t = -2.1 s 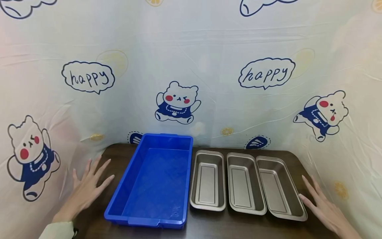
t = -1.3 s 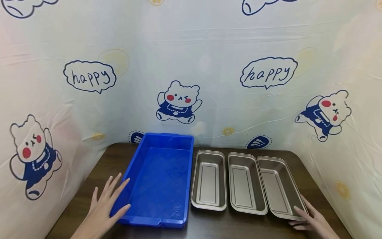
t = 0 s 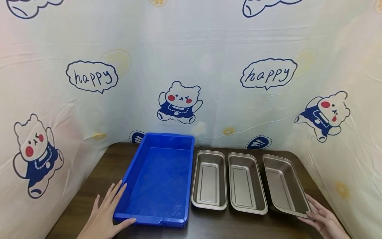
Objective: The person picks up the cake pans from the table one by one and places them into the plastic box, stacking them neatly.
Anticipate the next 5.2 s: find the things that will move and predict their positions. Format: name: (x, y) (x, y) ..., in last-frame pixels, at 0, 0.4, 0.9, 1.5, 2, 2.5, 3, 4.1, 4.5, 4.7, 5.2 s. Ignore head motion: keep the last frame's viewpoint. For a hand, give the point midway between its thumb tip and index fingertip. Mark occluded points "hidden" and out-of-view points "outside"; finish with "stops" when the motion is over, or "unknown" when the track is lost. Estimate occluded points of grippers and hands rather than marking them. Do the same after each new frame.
metal loaf pan: (285, 185) (285, 177) (258, 167) (214, 158) (186, 156) (165, 159) (159, 164) (154, 169) stops
right hand: (303, 206) (302, 199) (271, 182) (228, 174) (198, 171) (175, 172) (167, 178) (161, 182) (161, 184) (161, 183) (174, 174)

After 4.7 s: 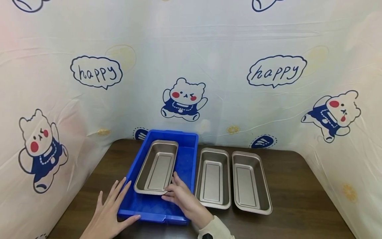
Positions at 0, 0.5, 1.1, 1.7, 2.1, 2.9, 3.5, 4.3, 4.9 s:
right hand: (165, 181) (178, 172) (208, 169) (236, 172) (250, 177) (269, 185) (268, 192) (262, 197) (264, 195)

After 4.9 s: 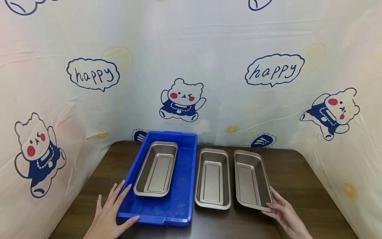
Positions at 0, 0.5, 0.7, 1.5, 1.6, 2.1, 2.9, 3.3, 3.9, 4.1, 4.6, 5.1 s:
metal loaf pan: (252, 181) (258, 175) (256, 174) (257, 175) (256, 175) (255, 176) (258, 177) (256, 177) (251, 173) (249, 173) (244, 171) (243, 171)
right hand: (264, 195) (270, 192) (268, 192) (269, 193) (268, 193) (268, 194) (271, 196) (270, 195) (264, 191) (262, 191) (258, 189) (257, 190)

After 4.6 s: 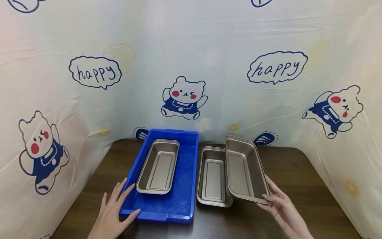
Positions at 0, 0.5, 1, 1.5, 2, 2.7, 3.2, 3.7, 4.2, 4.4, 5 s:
metal loaf pan: (246, 169) (245, 169) (248, 172) (252, 172) (228, 165) (196, 154) (179, 152) (163, 157) (158, 160) stops
right hand: (260, 187) (259, 188) (262, 191) (265, 192) (239, 179) (209, 167) (189, 163) (173, 168) (167, 171) (166, 172) (164, 174)

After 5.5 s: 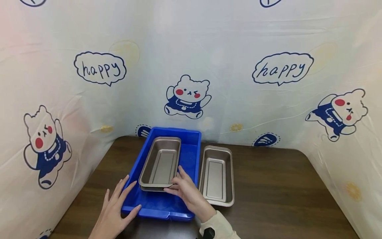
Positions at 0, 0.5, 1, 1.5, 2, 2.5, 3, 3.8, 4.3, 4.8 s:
right hand: (170, 174) (197, 159) (236, 160) (240, 170) (237, 175) (237, 176) (242, 176) (240, 181) (237, 185) (233, 188)

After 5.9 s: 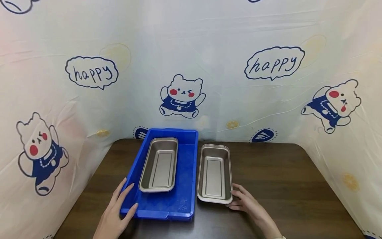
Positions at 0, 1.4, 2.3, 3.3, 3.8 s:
metal loaf pan: (215, 174) (215, 173) (218, 160) (184, 149) (172, 153)
right hand: (226, 189) (224, 187) (229, 176) (193, 162) (181, 165)

